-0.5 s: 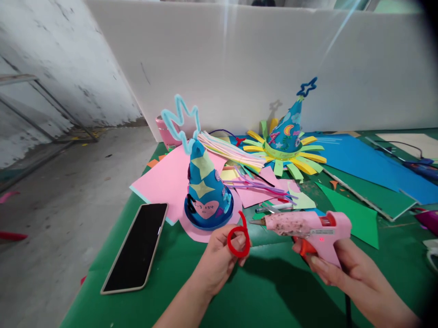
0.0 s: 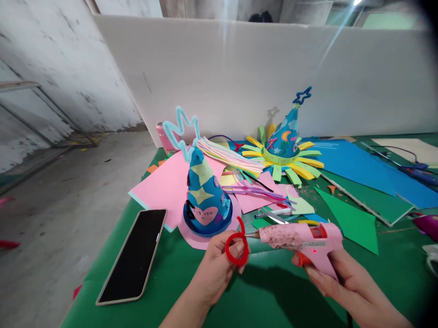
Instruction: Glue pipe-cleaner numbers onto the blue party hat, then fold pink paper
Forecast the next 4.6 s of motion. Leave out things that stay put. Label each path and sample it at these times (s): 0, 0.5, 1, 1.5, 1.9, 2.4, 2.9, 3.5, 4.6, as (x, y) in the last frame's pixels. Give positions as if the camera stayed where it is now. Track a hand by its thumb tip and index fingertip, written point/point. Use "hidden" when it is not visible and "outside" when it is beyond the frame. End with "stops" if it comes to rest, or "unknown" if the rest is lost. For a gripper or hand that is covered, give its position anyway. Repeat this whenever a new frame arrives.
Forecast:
pink hot glue gun: (306, 240) (303, 241) (309, 230) (308, 233) (309, 232) (308, 231) (310, 238) (309, 230) (310, 238)
red pipe-cleaner number 6: (237, 246) (239, 250) (239, 254) (238, 255) (238, 255) (240, 257) (238, 254) (239, 258) (236, 255)
left hand: (245, 241)/(245, 257) (248, 243)/(248, 260) (250, 252)/(251, 270) (249, 253)/(250, 274) (249, 253)/(248, 274) (250, 257)/(249, 276) (248, 251)/(247, 273) (249, 256)/(247, 275) (245, 254)/(244, 273)
right hand: (310, 266)/(299, 249) (310, 268)/(299, 248) (313, 263)/(301, 240) (311, 264)/(300, 241) (314, 265)/(302, 242) (313, 262)/(303, 240) (318, 269)/(305, 247) (316, 262)/(303, 237) (315, 268)/(304, 244)

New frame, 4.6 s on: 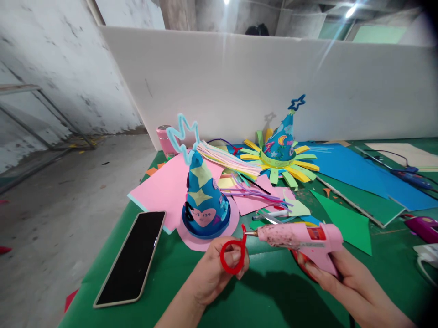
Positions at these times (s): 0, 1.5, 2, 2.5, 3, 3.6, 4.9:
pink hot glue gun: (305, 239) (308, 249) (303, 245) (306, 243) (298, 245) (292, 248) (301, 261)
left hand: (242, 253)/(241, 272) (242, 251)/(242, 271) (245, 255)/(243, 275) (243, 253)/(241, 272) (244, 253)/(244, 264) (241, 253)/(245, 263) (245, 250)/(240, 259)
right hand: (309, 267)/(299, 245) (313, 278)/(303, 263) (308, 279)/(299, 263) (308, 278)/(299, 259) (303, 273)/(296, 261) (297, 278)/(288, 266) (303, 290)/(294, 273)

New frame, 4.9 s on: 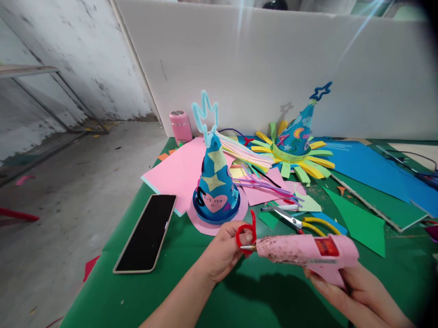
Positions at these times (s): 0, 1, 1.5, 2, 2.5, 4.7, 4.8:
pink hot glue gun: (312, 252) (314, 254) (321, 257) (323, 253) (324, 249) hidden (359, 170)
red pipe-cleaner number 6: (246, 237) (246, 237) (244, 236) (244, 236) (244, 237) (258, 242) (259, 241)
left hand: (257, 236)/(251, 244) (256, 237)/(251, 246) (254, 234)/(249, 249) (253, 234)/(251, 247) (254, 235)/(253, 244) (269, 240)/(257, 254) (270, 238)/(258, 255)
right hand: (313, 279)/(304, 263) (316, 282)/(305, 264) (323, 287)/(312, 265) (326, 284)/(315, 265) (327, 280)/(316, 262) unknown

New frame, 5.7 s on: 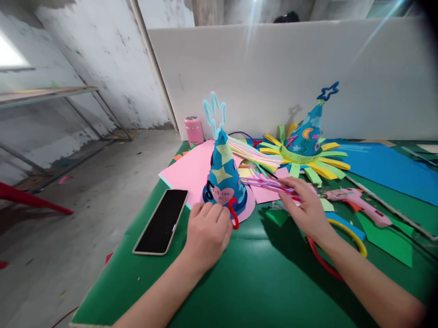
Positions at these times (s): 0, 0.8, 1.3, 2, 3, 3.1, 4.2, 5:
red pipe-cleaner number 6: (233, 212) (225, 197) (225, 195) (224, 194) (223, 197) stops
left hand: (229, 216)/(227, 223) (222, 200)/(218, 209) (223, 199)/(219, 205) (223, 200)/(218, 205) (221, 205)/(204, 179) (221, 205)/(205, 180) (217, 206)/(210, 209) (214, 204)/(215, 209)
right hand: (282, 193)/(278, 182) (245, 182)/(243, 166) (243, 184)/(239, 167) (227, 204)/(237, 165) (227, 204)/(239, 168) (227, 205)/(239, 168) (233, 202)/(240, 170) (229, 204)/(237, 170)

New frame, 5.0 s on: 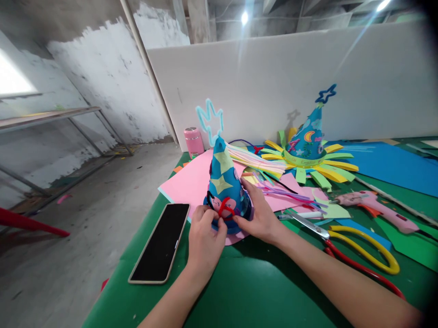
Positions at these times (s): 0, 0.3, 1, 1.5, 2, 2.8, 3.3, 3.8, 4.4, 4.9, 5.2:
left hand: (219, 218)/(221, 224) (219, 219)/(221, 224) (225, 218)/(222, 222) (225, 217)/(221, 222) (224, 219)/(220, 223) (226, 217)/(222, 221) (225, 217)/(222, 217) (215, 220)/(217, 223) (213, 214)/(211, 219) (215, 215)/(211, 220) (215, 214)/(216, 219)
right hand: (236, 217)/(242, 179) (236, 216)/(243, 179) (225, 204)/(237, 167) (227, 201)/(237, 167) (229, 201)/(239, 168) (224, 205)/(239, 168) (223, 204)/(238, 167) (229, 208)/(245, 167) (228, 218)/(244, 173) (230, 219)/(244, 175) (234, 211)/(245, 174)

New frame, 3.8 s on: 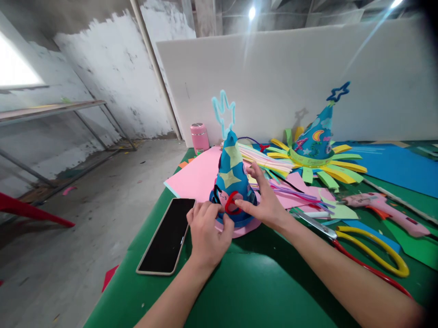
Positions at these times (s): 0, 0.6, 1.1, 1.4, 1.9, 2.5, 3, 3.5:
left hand: (223, 214)/(225, 218) (221, 209)/(218, 213) (222, 210)/(219, 214) (223, 208)/(223, 213) (220, 205)/(208, 198) (221, 204)/(206, 190) (214, 198)/(205, 189) (200, 196)/(206, 193)
right hand: (238, 203)/(254, 163) (235, 213)/(252, 169) (237, 214)/(252, 171) (242, 207)/(254, 170) (236, 209)/(252, 170) (237, 207)/(252, 169) (248, 196)/(262, 164) (227, 211)/(247, 168)

